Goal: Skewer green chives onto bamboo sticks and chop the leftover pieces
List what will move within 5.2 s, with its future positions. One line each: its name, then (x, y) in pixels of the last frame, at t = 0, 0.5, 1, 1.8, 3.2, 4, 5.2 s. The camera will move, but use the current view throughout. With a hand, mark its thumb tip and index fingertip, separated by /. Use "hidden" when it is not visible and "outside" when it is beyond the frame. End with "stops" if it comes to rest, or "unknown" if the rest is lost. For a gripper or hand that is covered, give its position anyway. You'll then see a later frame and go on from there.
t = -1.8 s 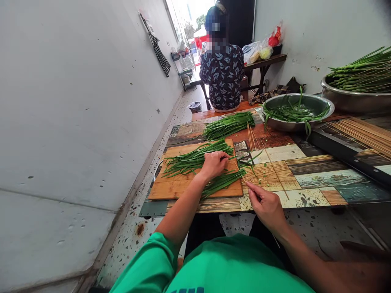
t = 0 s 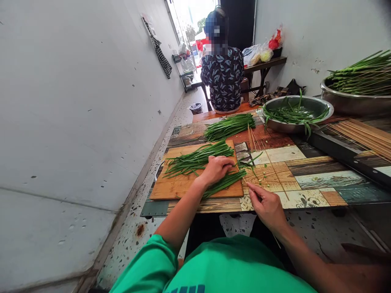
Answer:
bamboo skewer: (246, 182) (248, 182) (250, 182) (236, 175) (232, 184) (239, 183) (238, 182)
small bunch of skewered green chives: (223, 183) (226, 184) (226, 180) (215, 174) (208, 182) (220, 179) (220, 179)
left hand: (232, 166)/(235, 167) (227, 172)/(228, 173) (198, 164)/(205, 156) (216, 194)/(219, 193) (197, 196)/(199, 199) (223, 163)/(225, 163) (224, 163)/(227, 162)
right hand: (251, 190)/(245, 183) (252, 191)/(247, 183) (253, 190)/(250, 182) (243, 188)/(231, 177) (235, 191)/(231, 185) (245, 191)/(239, 184) (244, 192)/(238, 185)

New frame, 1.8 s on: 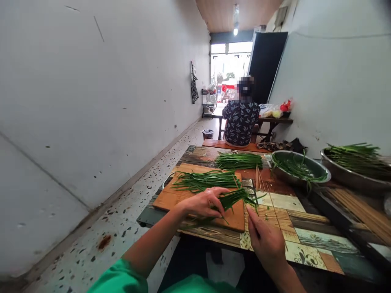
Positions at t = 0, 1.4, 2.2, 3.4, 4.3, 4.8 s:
bamboo skewer: (247, 207) (235, 216) (243, 216) (242, 215) (244, 215) (245, 216)
small bunch of skewered green chives: (227, 200) (216, 206) (226, 206) stops
left hand: (223, 220)/(225, 220) (206, 216)/(205, 220) (230, 192)/(232, 193) (231, 192)/(233, 193) (232, 188)/(231, 188) (233, 188)/(233, 189)
right hand: (251, 220)/(243, 207) (238, 223)/(234, 217) (247, 226)/(242, 218) stops

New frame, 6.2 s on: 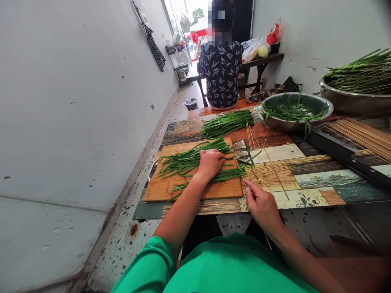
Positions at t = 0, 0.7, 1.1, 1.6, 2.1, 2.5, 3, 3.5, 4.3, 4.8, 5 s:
right hand: (248, 189)/(242, 181) (246, 188)/(240, 180) (246, 190)/(240, 182) (245, 189)/(238, 183) (245, 189)/(238, 182) (245, 189)/(238, 182) (245, 189)/(237, 183) (246, 189)/(239, 181) (250, 197)/(243, 188) stops

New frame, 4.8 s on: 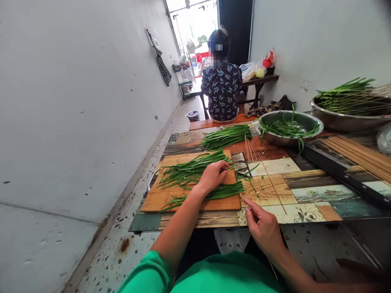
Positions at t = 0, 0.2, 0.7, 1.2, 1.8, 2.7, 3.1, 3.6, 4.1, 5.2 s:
bamboo skewer: (242, 197) (241, 193) (243, 193) (243, 192) (242, 192) (240, 189) stops
left hand: (226, 171)/(229, 167) (226, 169)/(228, 168) (226, 170)/(230, 169) (226, 171)/(232, 169) (226, 171)/(231, 169) (217, 164)/(220, 163) (217, 161)/(218, 161) (224, 166)/(227, 167) (225, 167)/(228, 166) (224, 167)/(225, 168)
right hand: (249, 207)/(242, 198) (247, 207)/(242, 198) (248, 204)/(242, 195) (248, 204)/(242, 195) (248, 204)/(242, 195) (245, 199)/(239, 191) stops

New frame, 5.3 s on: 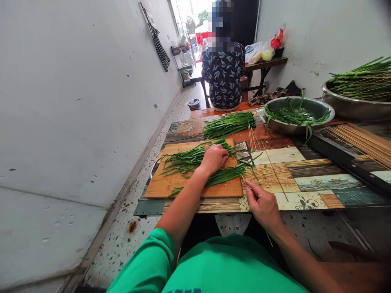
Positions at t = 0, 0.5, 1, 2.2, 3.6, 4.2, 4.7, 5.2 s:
left hand: (227, 156)/(228, 158) (228, 157)/(231, 157) (230, 159)/(234, 159) (229, 157)/(233, 155) (232, 162)/(237, 162) (229, 156)/(229, 158) (229, 156)/(231, 157) (231, 156)/(232, 156)

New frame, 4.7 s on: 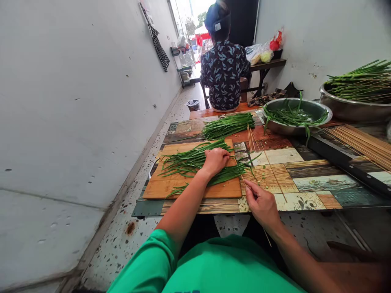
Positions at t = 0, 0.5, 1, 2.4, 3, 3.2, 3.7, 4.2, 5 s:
left hand: (228, 157)/(230, 158) (230, 157)/(231, 156) (230, 156)/(231, 156) (233, 162)/(237, 163) (222, 155)/(222, 155) (225, 155)/(225, 156) (226, 156)/(229, 156) stops

